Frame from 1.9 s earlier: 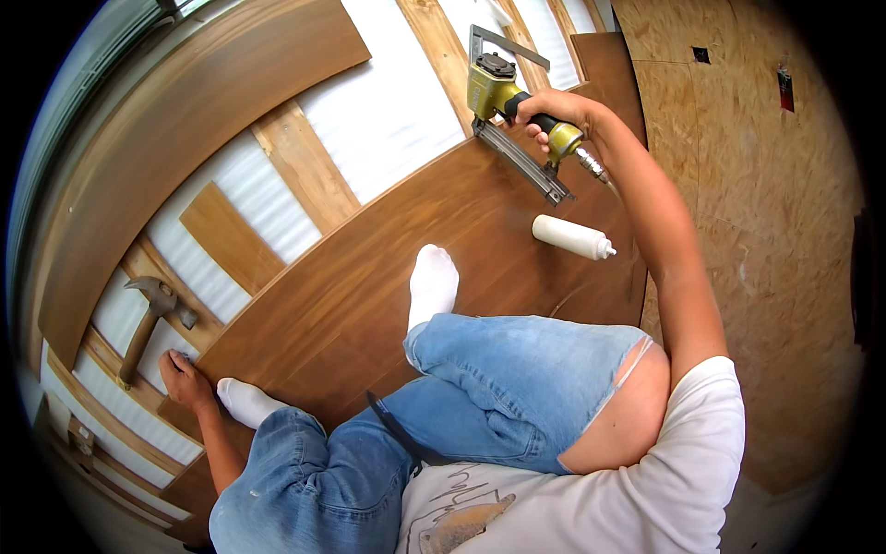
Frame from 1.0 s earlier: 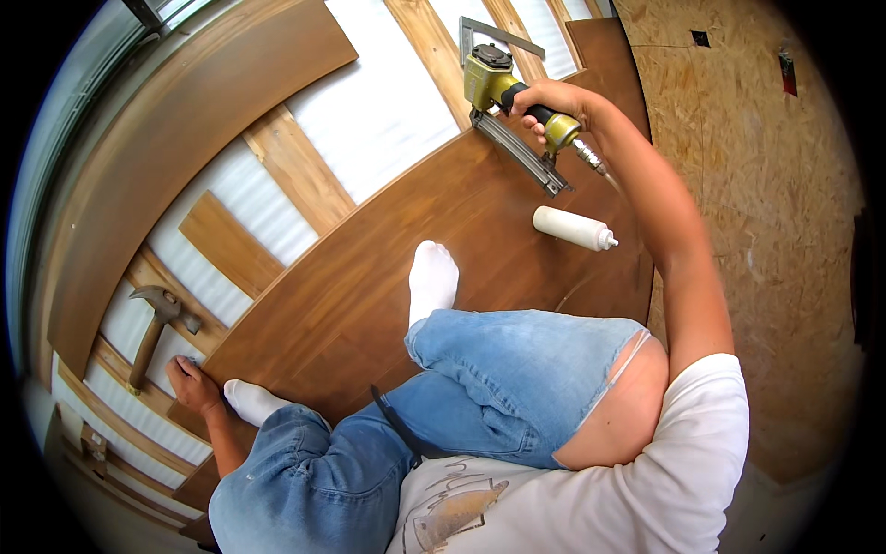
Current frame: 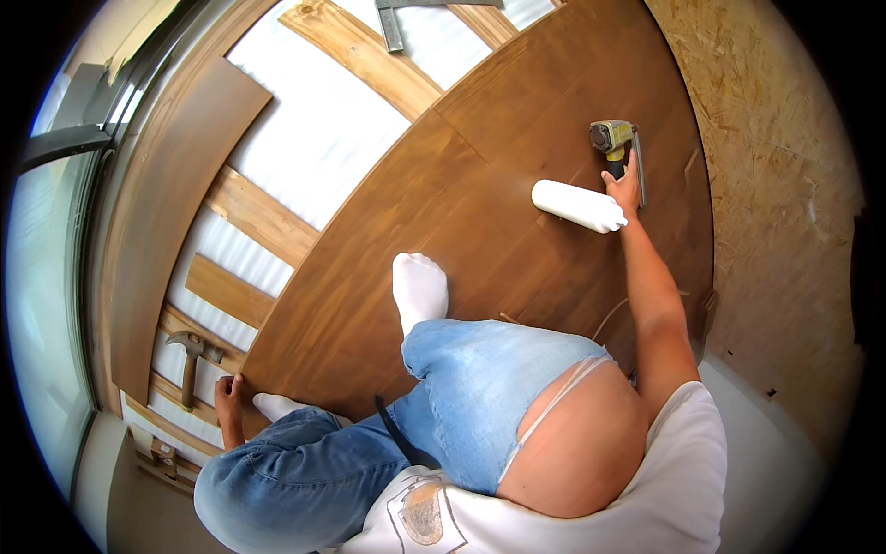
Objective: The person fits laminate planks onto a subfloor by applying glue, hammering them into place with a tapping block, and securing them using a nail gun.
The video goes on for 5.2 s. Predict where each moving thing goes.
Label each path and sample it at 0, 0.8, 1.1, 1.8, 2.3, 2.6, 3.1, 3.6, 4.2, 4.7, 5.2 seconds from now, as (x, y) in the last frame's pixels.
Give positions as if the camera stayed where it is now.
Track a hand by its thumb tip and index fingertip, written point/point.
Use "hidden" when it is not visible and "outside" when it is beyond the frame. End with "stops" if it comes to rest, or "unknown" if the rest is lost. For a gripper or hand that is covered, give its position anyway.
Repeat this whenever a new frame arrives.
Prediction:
white glue bottle: (577, 205) (577, 205) (577, 205) (580, 203) (536, 168) (493, 137) (403, 46) (204, 176) (205, 301) (206, 310) (202, 322)
left hand: (236, 375)/(237, 383) (239, 380)/(238, 385) (241, 378)/(236, 382) (247, 373)/(242, 384) (173, 336)/(164, 330) (183, 324)/(166, 310) (235, 357)/(227, 351) stops
right hand: (604, 172)/(635, 149) (597, 170)/(630, 156) (598, 196)/(619, 177) (553, 199)/(567, 189) (523, 201)/(538, 180) (529, 177)/(543, 158) (457, 40)/(461, 5) (270, 133)/(272, 92) (243, 249)/(250, 226) (241, 253)/(253, 234) (240, 271)/(246, 242)

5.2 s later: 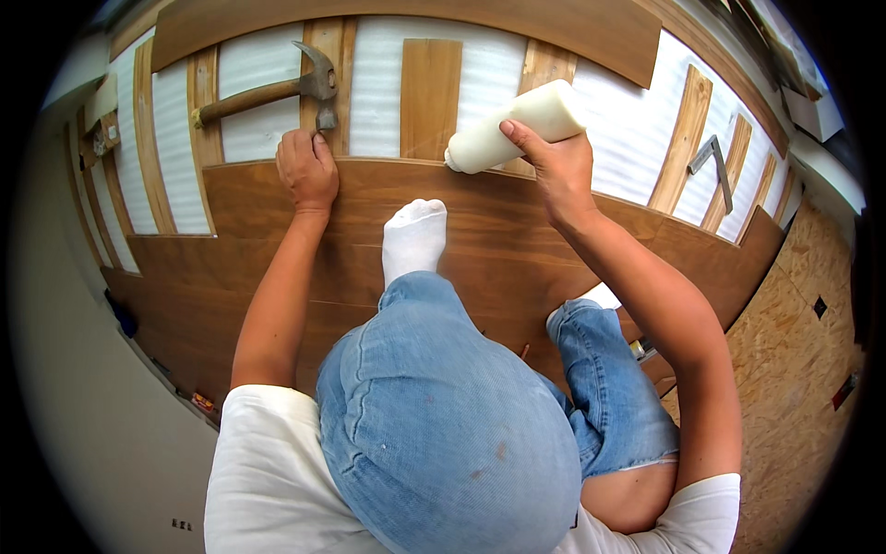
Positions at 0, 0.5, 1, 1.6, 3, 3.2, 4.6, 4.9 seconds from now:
white glue bottle: (515, 129) (690, 192) (763, 240) (778, 264) (749, 291) (736, 302) (730, 314) (730, 314)
metal try square: (718, 159) (718, 159) (718, 159) (718, 159) (718, 159) (718, 159) (701, 165) (692, 228)
long brown laminate plank: (413, 7) (413, 7) (413, 7) (413, 7) (413, 7) (413, 7) outside outside
left hand: (320, 135)/(317, 132) (306, 138)/(303, 135) (274, 177)/(274, 169) (434, 278)/(446, 301) (432, 258)/(440, 268) (426, 262)/(436, 270) (414, 7)/outside outside
right hand: (507, 122)/(524, 111) (657, 169)/(661, 161) (744, 212)/(749, 205) (759, 249)/(769, 249) (740, 305)/(732, 293) (719, 298)/(710, 283) (681, 189)/(690, 196) (670, 254)/(681, 258)

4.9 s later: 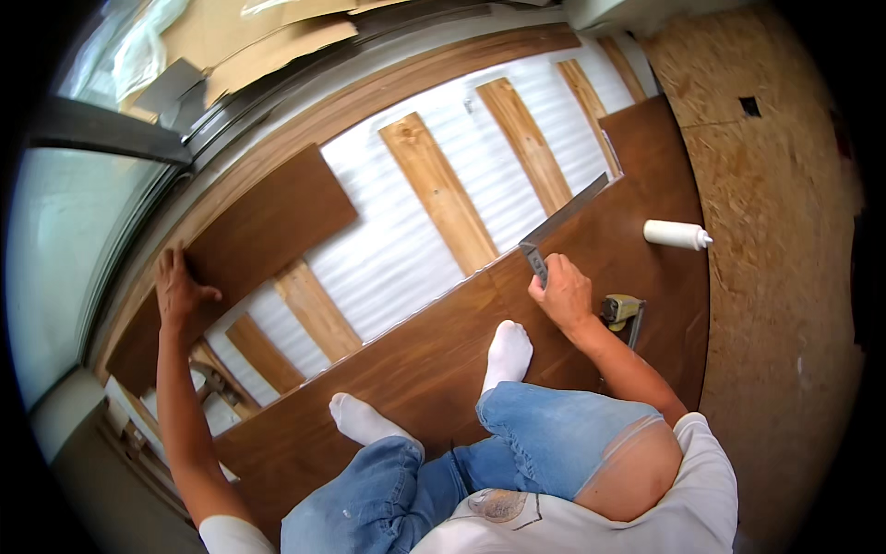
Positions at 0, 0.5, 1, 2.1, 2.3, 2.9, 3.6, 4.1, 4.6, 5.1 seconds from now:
metal try square: (551, 224) (567, 290) (574, 294) stops
long brown laminate plank: (224, 256) (229, 273) (373, 205) (444, 236) (445, 238) (430, 249) (411, 261) (434, 253) (432, 252) (449, 241)
claw hammer with wooden handle: (210, 386) (210, 386) (210, 386) (210, 386) (210, 386) (210, 386) (210, 386) (203, 390) (200, 304) (343, 206)
left hand: (208, 296)/(177, 239) (160, 338)/(154, 329) (254, 280)/(253, 232) (250, 383)/(253, 377) (257, 385)/(257, 381) (282, 352)/(272, 364) (272, 345)/(263, 358) (208, 391)/(203, 389) (212, 308)/(199, 309) (339, 215)/(330, 209)
right hand: (539, 277)/(551, 271) (554, 335)/(564, 330) (453, 311)/(440, 278) (534, 220)/(524, 219) (538, 220)/(527, 218) (536, 206)/(544, 219) (499, 185)/(501, 157) (502, 184)/(514, 155) (521, 159)/(533, 155) (518, 161)/(529, 159)

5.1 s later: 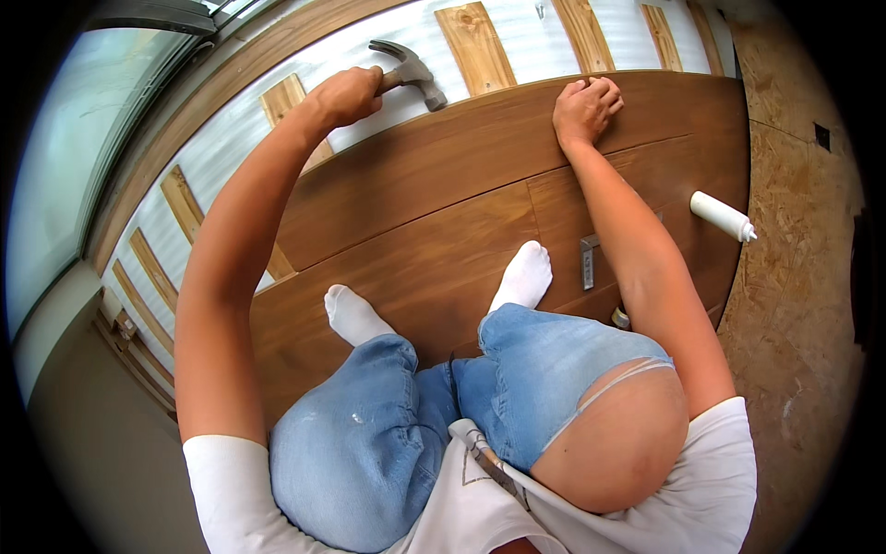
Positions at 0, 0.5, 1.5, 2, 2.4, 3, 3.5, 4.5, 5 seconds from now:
claw hammer with wooden handle: (377, 83) (368, 86) (578, 28) (573, 23) (576, 35) (593, 25) (606, 30) (514, 21) (568, 32)
left hand: (370, 96)/(361, 88) (372, 96)/(360, 90) (485, 190)/(497, 157) (488, 194)/(497, 157) (488, 197)/(497, 159) (489, 203)/(498, 161) (482, 201)/(498, 161) (522, 34)/(510, 26) (573, 35)/(569, 23)
right hand: (577, 81)/(590, 83) (578, 83)/(590, 82) (557, 29)/(566, 21) (559, 31)/(549, 28) (570, 36)/(558, 35) (581, 29)/(572, 26) (592, 32)/(586, 26) (617, 138)/(629, 125) (616, 141)/(627, 127)

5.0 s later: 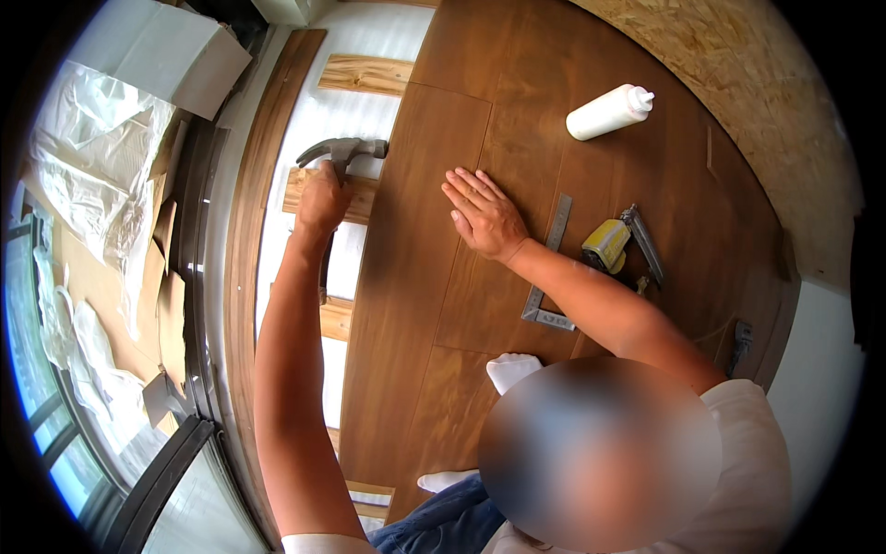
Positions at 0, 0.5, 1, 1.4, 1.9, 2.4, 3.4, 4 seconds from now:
claw hammer with wooden handle: (330, 197) (319, 177) (286, 249) (320, 480) (395, 498) (397, 493) (395, 504) (338, 485)
left hand: (338, 182)/(325, 175) (338, 168)/(326, 161) (302, 230)/(289, 223) (325, 471)/(315, 471) (391, 491)/(388, 493) (391, 485)/(385, 488) (388, 496)/(372, 495) (339, 477)/(329, 478)
right hand: (458, 211)/(450, 186) (460, 211)/(453, 186) (462, 203)/(451, 181) (471, 176)/(464, 150) (475, 156)/(469, 129) (479, 161)/(475, 134) (466, 183)/(461, 156) (472, 170)/(465, 143)

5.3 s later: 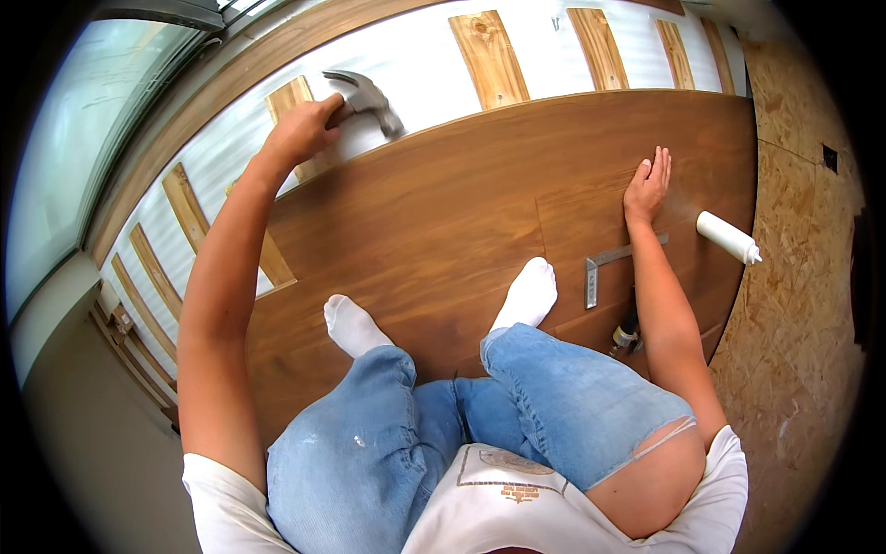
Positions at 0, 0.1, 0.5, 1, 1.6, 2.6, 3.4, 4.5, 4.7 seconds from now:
yellow pneumatic nail gun: (629, 327) (629, 327) (629, 327) (629, 327) (646, 304) (135, 229) (134, 243) (150, 206) (170, 185)
claw hammer with wooden handle: (316, 125) (320, 126) (319, 87) (325, 98) stops
left hand: (334, 129)/(334, 111) (336, 128)/(336, 110) (333, 88)/(330, 70) (332, 135)/(335, 99) (399, 311)/(400, 273) (271, 162)/(259, 150) stops
right hand: (649, 162)/(661, 147) (648, 163)/(660, 149) (619, 181)/(638, 162) (596, 227)/(602, 212) (622, 310)/(638, 311) (329, 130)/(339, 137) (298, 159)/(308, 165) (329, 144)/(338, 150) (354, 132)/(360, 142)

